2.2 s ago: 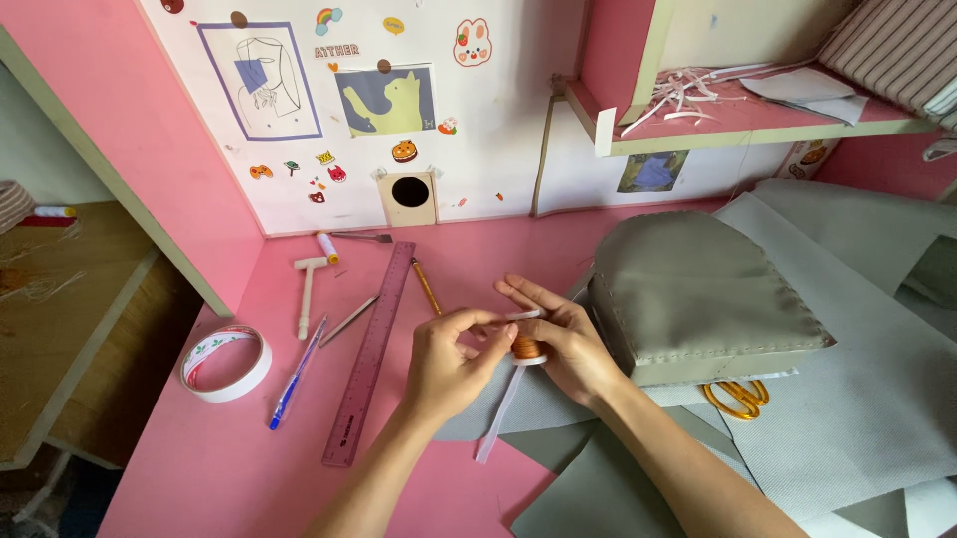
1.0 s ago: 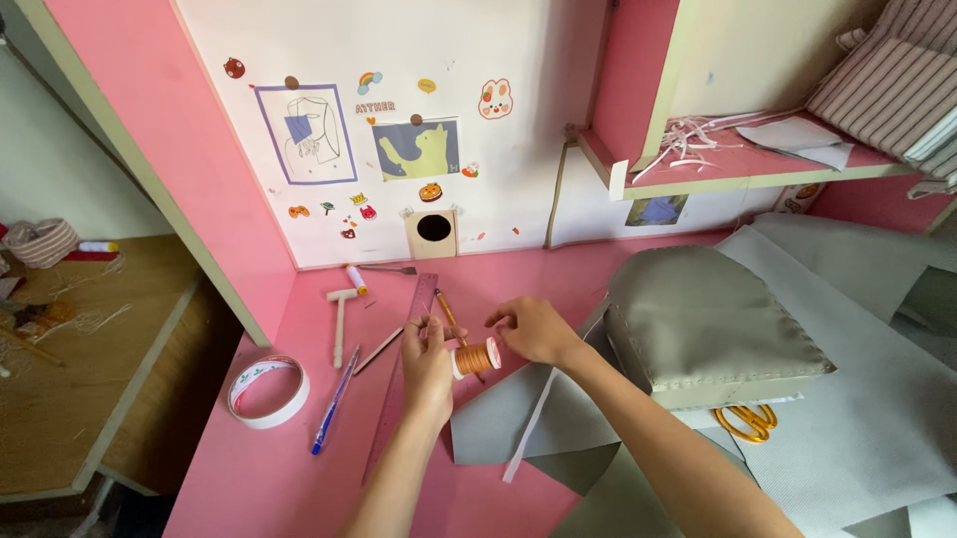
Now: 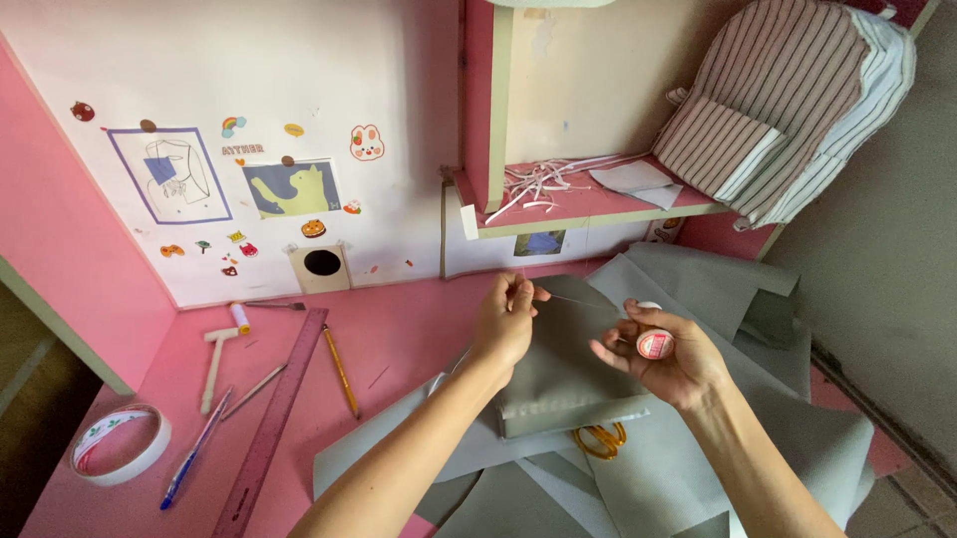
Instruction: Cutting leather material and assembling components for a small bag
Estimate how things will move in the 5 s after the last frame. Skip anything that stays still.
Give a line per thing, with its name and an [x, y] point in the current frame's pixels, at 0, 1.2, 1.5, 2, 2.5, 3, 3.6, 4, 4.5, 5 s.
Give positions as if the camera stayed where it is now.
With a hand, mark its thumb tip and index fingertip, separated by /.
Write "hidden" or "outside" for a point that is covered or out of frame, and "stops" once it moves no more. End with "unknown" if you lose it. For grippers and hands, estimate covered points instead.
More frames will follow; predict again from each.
orange thread spool: [653, 341] [679, 301] [665, 327] [670, 307] [660, 289] [640, 292] [641, 323] [646, 297] [519, 337] [388, 347]
length of thin thread: [580, 302] [603, 279] [603, 285] [602, 296] [602, 307] [573, 369] [538, 329] [542, 336] hidden hidden
left hand: [526, 283]/[533, 286] [536, 273]/[532, 270] [538, 262]/[535, 259] [509, 259]/[505, 264] [530, 244]/[538, 276] [586, 277]/[574, 300] [535, 258]/[526, 270] [529, 262]/[517, 275] [360, 417]/[371, 378] [377, 380]/[379, 356]
right hand: [629, 310]/[625, 310] [663, 294]/[663, 286] [647, 313]/[645, 313] [656, 294]/[657, 298] [644, 277]/[650, 275] [630, 283]/[636, 281] [631, 297]/[626, 287] [637, 288]/[640, 264] [509, 345]/[512, 299] [374, 354]/[366, 331]

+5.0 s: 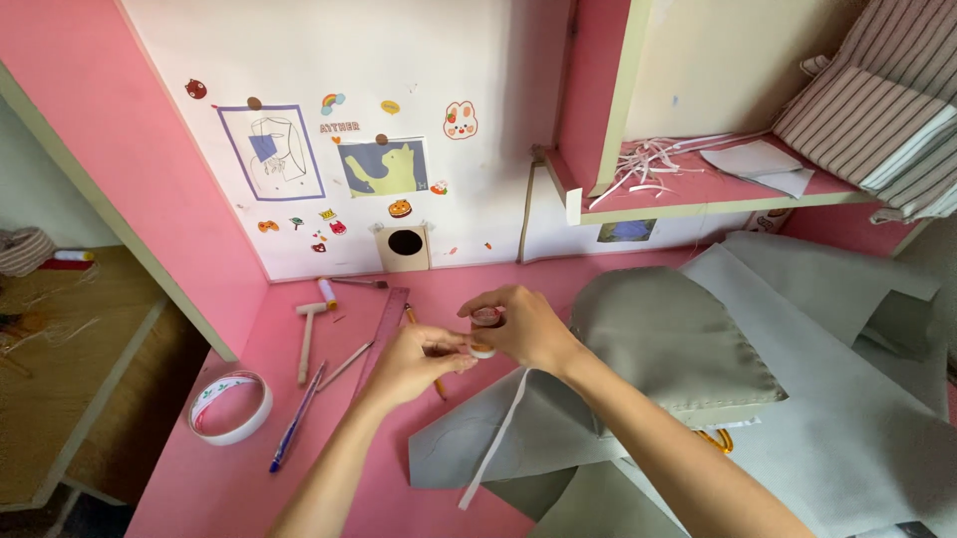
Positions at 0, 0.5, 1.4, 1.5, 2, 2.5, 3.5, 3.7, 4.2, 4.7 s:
orange thread spool: [483, 332] [493, 311] [510, 324] [510, 324] [510, 324] [510, 324] [510, 324] [510, 324] [486, 277] [481, 282]
gold-handled scissors: [716, 438] [716, 438] [716, 438] [687, 433] [790, 479] [533, 413] [531, 403] [541, 413] stops
length of thin thread: hidden hidden [460, 439] [459, 438] [463, 439] [456, 452] [448, 447] [446, 447] [447, 438] [429, 435]
grey stitched leather bag body: [670, 344] [670, 344] [648, 350] [643, 340] stops
left hand: [478, 365]/[477, 341] [437, 353]/[438, 356] [433, 360]/[436, 365] [431, 359]/[433, 366] [436, 363]/[439, 372] [428, 362]/[430, 365] [384, 347]/[385, 348] [382, 348]/[385, 349] [399, 342]/[402, 343] [404, 336]/[405, 336]
right hand: [473, 339]/[464, 314] [479, 311]/[492, 297] [714, 422]/[700, 410] [702, 429]/[695, 403] [837, 501]/[806, 503] [526, 402]/[515, 428] [546, 429]/[550, 431] [521, 366]/[526, 359] [484, 284]/[487, 285] [426, 310]/[430, 317]

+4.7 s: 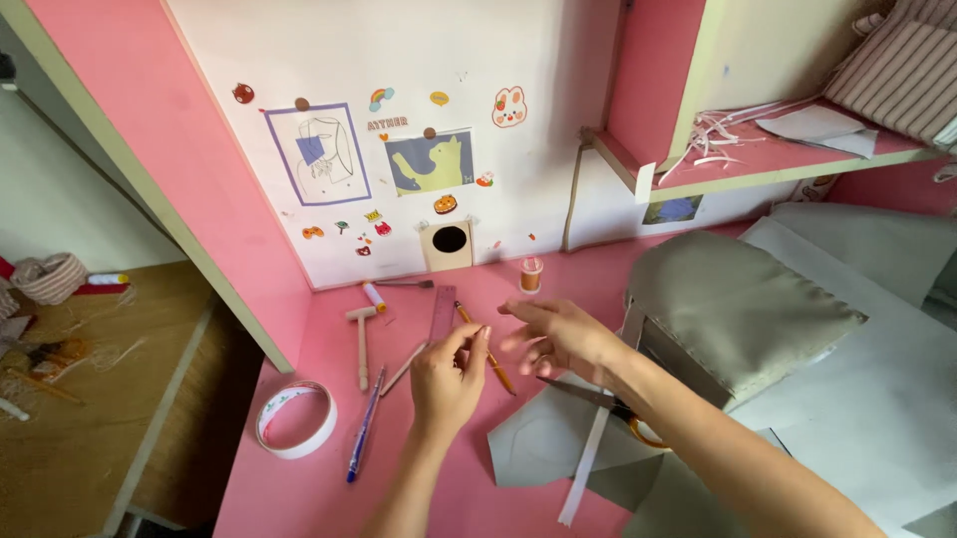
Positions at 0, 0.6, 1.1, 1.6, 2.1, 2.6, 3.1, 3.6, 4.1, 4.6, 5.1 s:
length of thin thread: [523, 433] [545, 430] [506, 325] hidden hidden hidden [541, 357] [542, 350] [538, 388] [545, 391] [547, 395]
sewing needle: [528, 354] [528, 354] [528, 354] [528, 354] [532, 356] [531, 350] [530, 339] [538, 341] stops
left hand: [485, 333]/[485, 333] [540, 418]/[540, 420] [323, 319]/[331, 323] [457, 316]/[430, 290] [518, 369]/[520, 367] [526, 358]/[528, 356] [527, 334]/[526, 322] [538, 346]/[540, 342] [538, 344]/[538, 315] [539, 348]/[536, 314] [541, 351]/[539, 319]
right hand: [507, 304]/[504, 313] [588, 298]/[578, 307] [621, 291]/[621, 296] [623, 284]/[626, 289] [554, 341]/[552, 342] [543, 347]/[541, 344] [542, 343]/[537, 342] [535, 348]/[530, 345] [547, 337]/[546, 335] stops

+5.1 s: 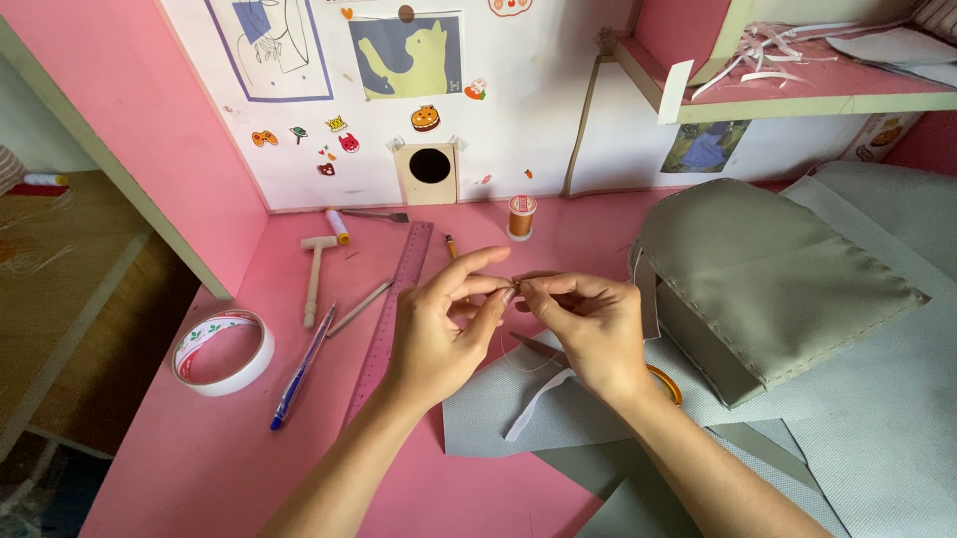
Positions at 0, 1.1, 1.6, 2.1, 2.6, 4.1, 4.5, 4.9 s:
length of thin thread: [508, 351] [515, 295] [515, 293] [516, 295] [513, 294] [490, 307] [539, 333] [542, 339]
left hand: [506, 296]/[507, 253] [505, 298]/[506, 263] [504, 300]/[500, 279] [506, 296]/[484, 289] [506, 297]/[480, 302] [472, 283]/[473, 286] [528, 324]/[522, 335] [525, 309]/[532, 298]
right hand: [513, 288]/[516, 286] [515, 297]/[516, 289] [520, 297]/[524, 290] [526, 297]/[527, 291] [519, 302]/[517, 291] [508, 282]/[494, 301] [568, 250]/[538, 270] [530, 265]/[528, 328]

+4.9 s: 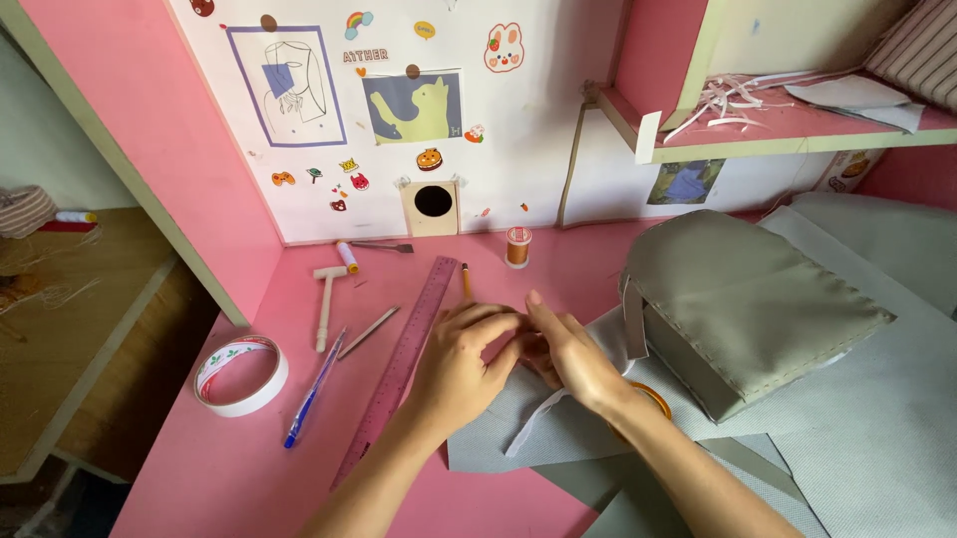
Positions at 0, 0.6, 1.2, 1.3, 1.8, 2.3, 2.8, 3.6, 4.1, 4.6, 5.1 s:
length of thin thread: [537, 362] [541, 371] [514, 396] [517, 392] [520, 387] [519, 391] stops
left hand: [520, 334]/[527, 324] [485, 317]/[479, 312] [495, 318]/[492, 319] [493, 317]/[496, 297] [499, 321]/[512, 306] [498, 322]/[504, 313] [490, 319]/[489, 319] [496, 328]/[504, 320] [493, 331]/[499, 315] [489, 326]/[493, 326] [485, 325]/[492, 325]
right hand: [525, 294]/[525, 352] [524, 310]/[516, 314] [509, 326]/[495, 325] [508, 323]/[499, 328] [516, 322]/[510, 321] [517, 329]/[508, 324] [512, 323]/[505, 319] [509, 328]/[499, 333] [513, 319]/[502, 316] [517, 313]/[506, 314] [510, 314]/[502, 302]

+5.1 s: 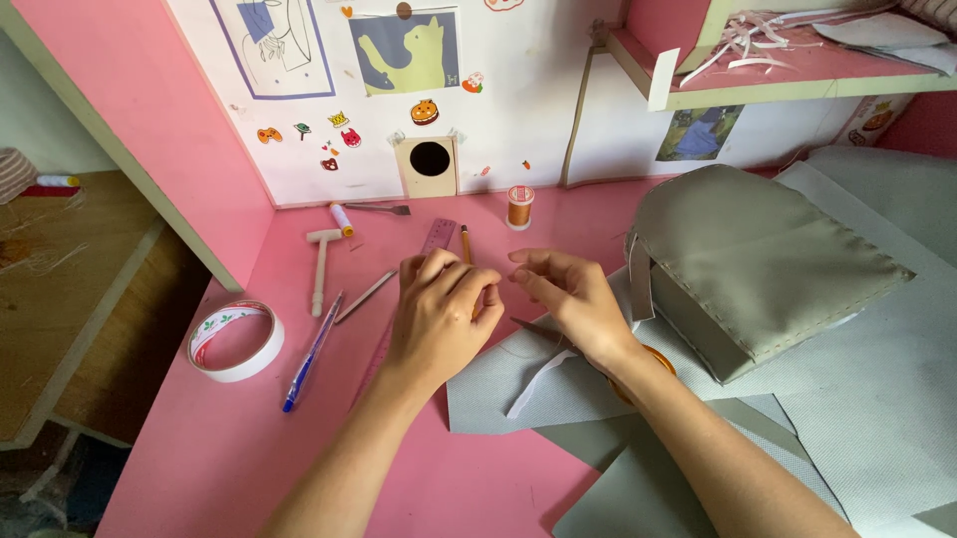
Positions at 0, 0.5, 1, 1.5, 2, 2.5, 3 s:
left hand: [486, 284]/[493, 284] [507, 283]/[500, 271] [492, 286]/[500, 278] stops

